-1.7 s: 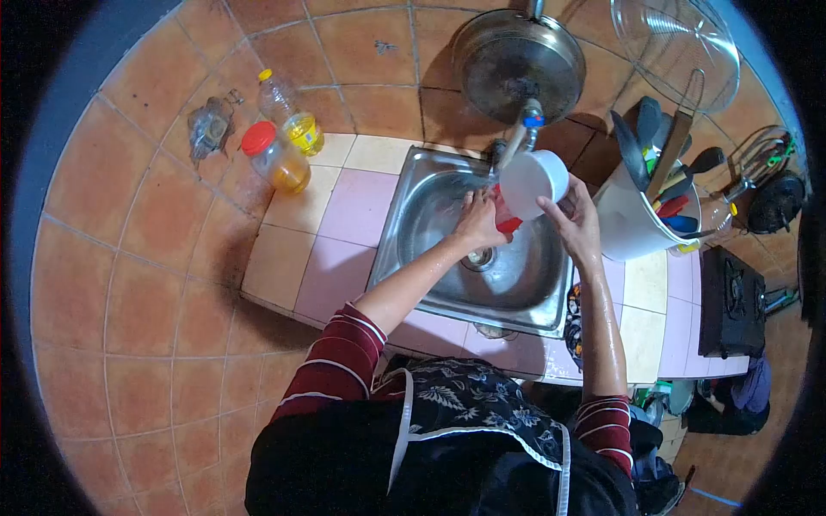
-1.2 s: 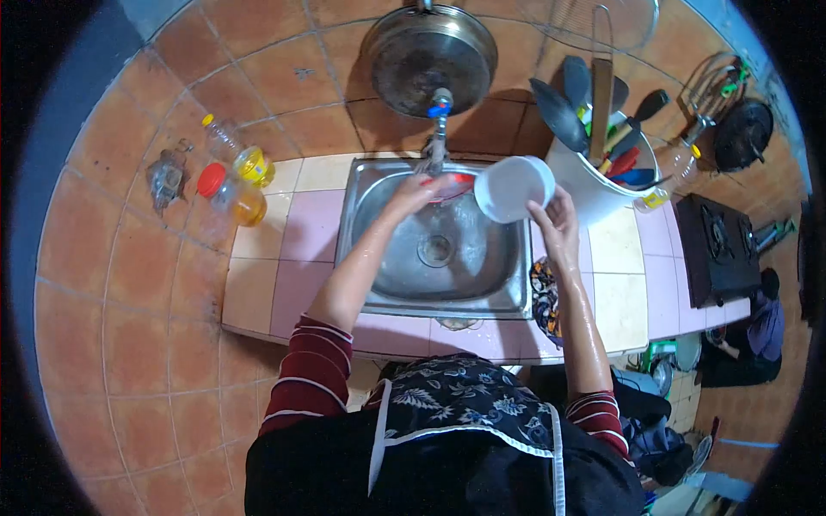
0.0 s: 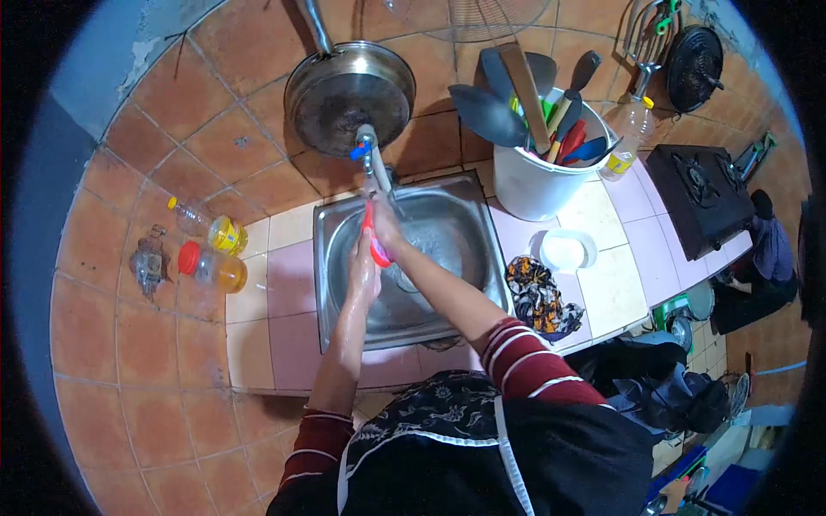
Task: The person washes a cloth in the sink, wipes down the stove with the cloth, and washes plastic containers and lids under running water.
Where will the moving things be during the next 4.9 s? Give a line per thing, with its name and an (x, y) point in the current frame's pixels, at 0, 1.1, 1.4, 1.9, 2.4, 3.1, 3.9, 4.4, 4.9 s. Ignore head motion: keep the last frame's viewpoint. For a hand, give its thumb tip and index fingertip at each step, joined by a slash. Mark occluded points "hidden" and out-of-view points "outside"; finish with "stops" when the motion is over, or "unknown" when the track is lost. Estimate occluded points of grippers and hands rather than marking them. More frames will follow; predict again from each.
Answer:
red oval lid with printed label: (374, 236) (384, 238) (398, 231) (391, 235) (395, 214) (389, 232) (393, 225) (392, 204) (383, 210)
left hand: (363, 229)/(376, 221) (352, 226)/(383, 219) (364, 221)/(389, 216) (364, 219)/(382, 213) (383, 217)/(377, 209) (372, 233)/(376, 232) (368, 222)/(369, 210) (373, 234)/(375, 228) (362, 233)/(364, 224)
right hand: (372, 200)/(370, 188) (367, 270)/(370, 254) (377, 249)/(383, 220) (373, 252)/(383, 238) (387, 217)/(384, 220) (413, 227)/(410, 233) (361, 201)/(353, 207) (384, 196)/(374, 200) (476, 238)/(472, 227)

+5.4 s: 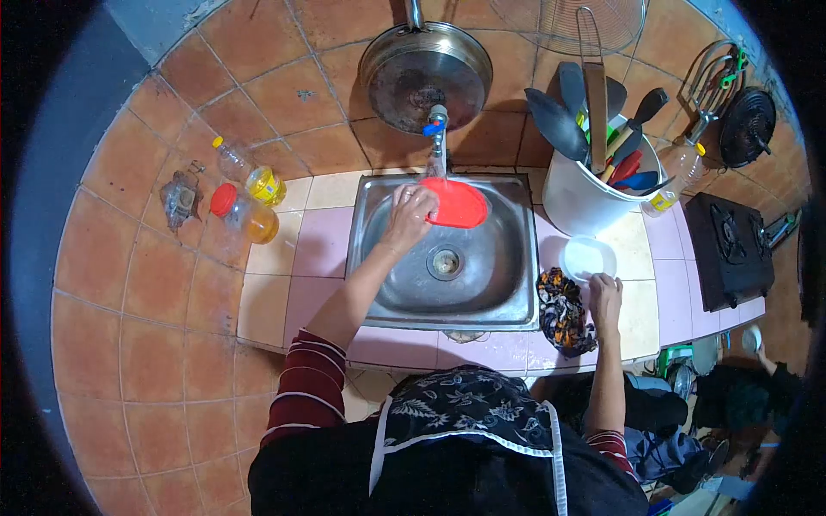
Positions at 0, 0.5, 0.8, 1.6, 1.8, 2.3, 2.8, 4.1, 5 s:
white translucent plastic container: (587, 259) (435, 205) (426, 209) (423, 208) (418, 204) (439, 209) (440, 204) (443, 204) (445, 216)
red oval lid with printed label: (452, 203) (422, 239) (419, 237) (468, 222) stops
left hand: (431, 211)/(430, 210) (404, 226)/(396, 210) (384, 218)/(408, 208) (400, 181)/(424, 175) (398, 180)/(428, 175) (427, 193)/(454, 198) (428, 201)/(452, 205) (435, 179)/(454, 204) (438, 193)/(455, 212)
right hand: (594, 286)/(587, 279) (452, 235)/(443, 227) (438, 238)/(437, 229) (438, 248)/(429, 202) (433, 244)/(428, 210) (414, 212)/(421, 209) (441, 202)/(445, 200) (419, 137)/(427, 130) (441, 212)/(462, 202)

